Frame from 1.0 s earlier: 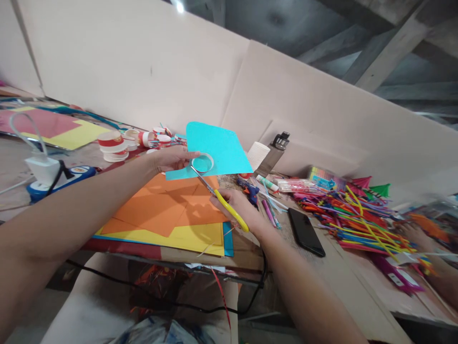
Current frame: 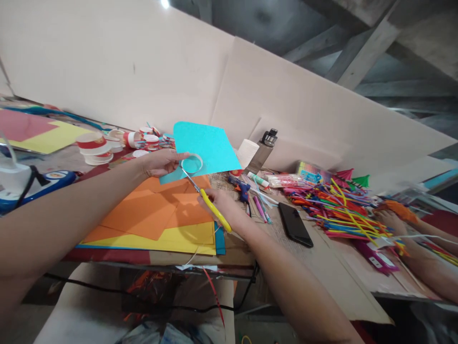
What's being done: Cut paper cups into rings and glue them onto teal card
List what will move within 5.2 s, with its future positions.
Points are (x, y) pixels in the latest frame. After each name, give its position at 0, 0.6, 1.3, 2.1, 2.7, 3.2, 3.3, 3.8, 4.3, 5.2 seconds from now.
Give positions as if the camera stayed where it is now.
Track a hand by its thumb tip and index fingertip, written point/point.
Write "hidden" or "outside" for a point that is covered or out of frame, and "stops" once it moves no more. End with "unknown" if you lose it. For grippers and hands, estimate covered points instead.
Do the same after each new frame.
teal card sheet: (206, 148) (205, 150) (203, 152) (202, 137) (206, 144) (206, 146) (203, 144) (194, 123) (210, 125) (217, 124)
paper cup ring: (192, 163) (191, 163) (190, 163) (192, 158) (194, 162) (193, 164) (191, 161) (190, 145) (205, 161) (211, 161)
yellow-handled scissors: (205, 196) (204, 197) (205, 197) (207, 194) (207, 193) (206, 196) (205, 197) (220, 180) (247, 173) (246, 173)
small teal card offcut: hidden hidden hidden hidden hidden (174, 183) (175, 203) stops
left hand: (192, 154)/(193, 155) (191, 154)/(192, 154) (189, 154)/(190, 156) (191, 149)/(190, 151) (194, 153)/(195, 153) (193, 155)/(194, 158) (190, 152)/(193, 155) (186, 139)/(187, 140) (202, 155)/(205, 152) (209, 151)/(210, 147)
right hand: (198, 199)/(202, 206) (194, 201)/(201, 206) (194, 197)/(201, 205) (197, 196)/(200, 200) (196, 198)/(201, 202) (199, 199)/(201, 205) (198, 201)/(202, 207) (208, 183)/(211, 182) (230, 168)/(240, 166) (229, 173)/(238, 165)

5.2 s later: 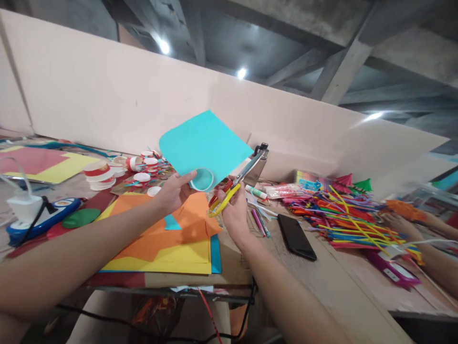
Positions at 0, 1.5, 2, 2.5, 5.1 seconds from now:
teal card sheet: (205, 147) (189, 137) (190, 138) (190, 134) (202, 133)
paper cup ring: (202, 180) (199, 165) (199, 165) (197, 164) (195, 169)
yellow-handled scissors: (235, 188) (219, 197) (220, 197) hidden (219, 199)
left hand: (198, 171)/(201, 167) (191, 160)/(195, 158) (191, 160)/(195, 158) (189, 158)/(193, 158) (189, 161)/(193, 163)
right hand: (219, 189)/(228, 181) (207, 193)/(210, 202) (208, 193)/(212, 204) unknown

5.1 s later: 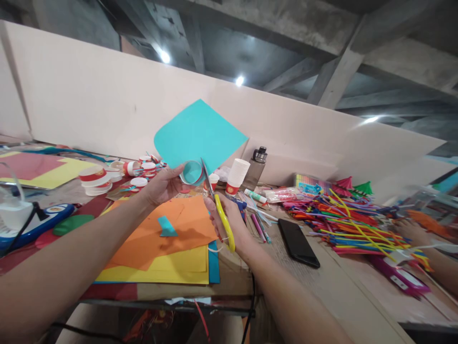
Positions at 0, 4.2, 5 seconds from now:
teal card sheet: (200, 137) (213, 155) (213, 161)
paper cup ring: (192, 172) (188, 179) (186, 180)
right hand: (205, 202)/(208, 209) (202, 205)/(208, 213) (200, 209)/(209, 217)

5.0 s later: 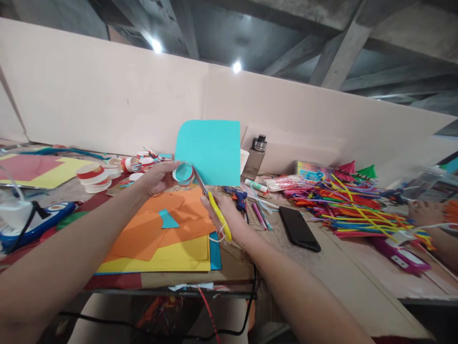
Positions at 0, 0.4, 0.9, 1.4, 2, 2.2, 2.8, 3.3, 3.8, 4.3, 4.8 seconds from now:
teal card sheet: (210, 152) (214, 156) (210, 153) (214, 156) (216, 155) (215, 155) (216, 157) (218, 160) (219, 163) (222, 162) (223, 162)

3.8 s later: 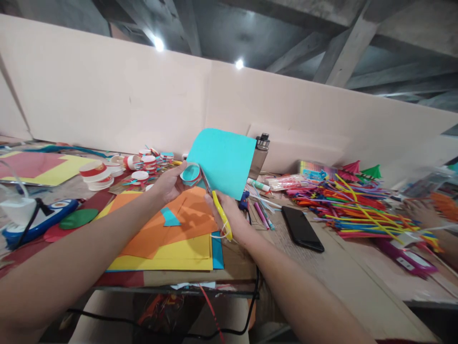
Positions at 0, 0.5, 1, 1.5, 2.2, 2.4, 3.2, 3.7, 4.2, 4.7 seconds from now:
teal card sheet: (222, 161) (225, 160) (226, 161) (225, 163) (223, 164) (224, 164) (228, 167) (232, 167) (231, 168) (230, 171)
left hand: (187, 162)/(191, 165) (191, 165)/(193, 168) (189, 164)/(191, 166) (188, 165)/(190, 165) (187, 167)/(188, 170) (187, 167)/(188, 170) (189, 168)/(194, 175) (189, 161)/(193, 168) stops

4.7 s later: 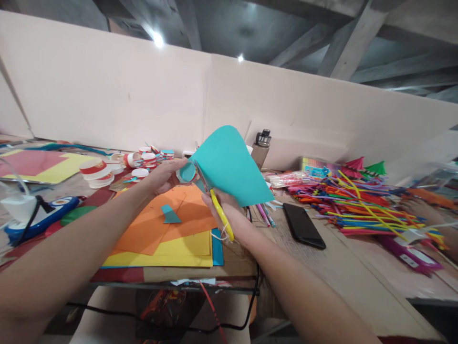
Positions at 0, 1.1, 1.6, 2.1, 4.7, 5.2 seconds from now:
teal card sheet: (230, 167) (235, 171) (232, 169) (228, 165) (238, 172) (231, 163)
left hand: (189, 161)/(194, 166) (189, 155)/(195, 160) (186, 154)/(191, 157) (183, 153)/(187, 156) (190, 159)/(197, 159) (186, 158)/(190, 157)

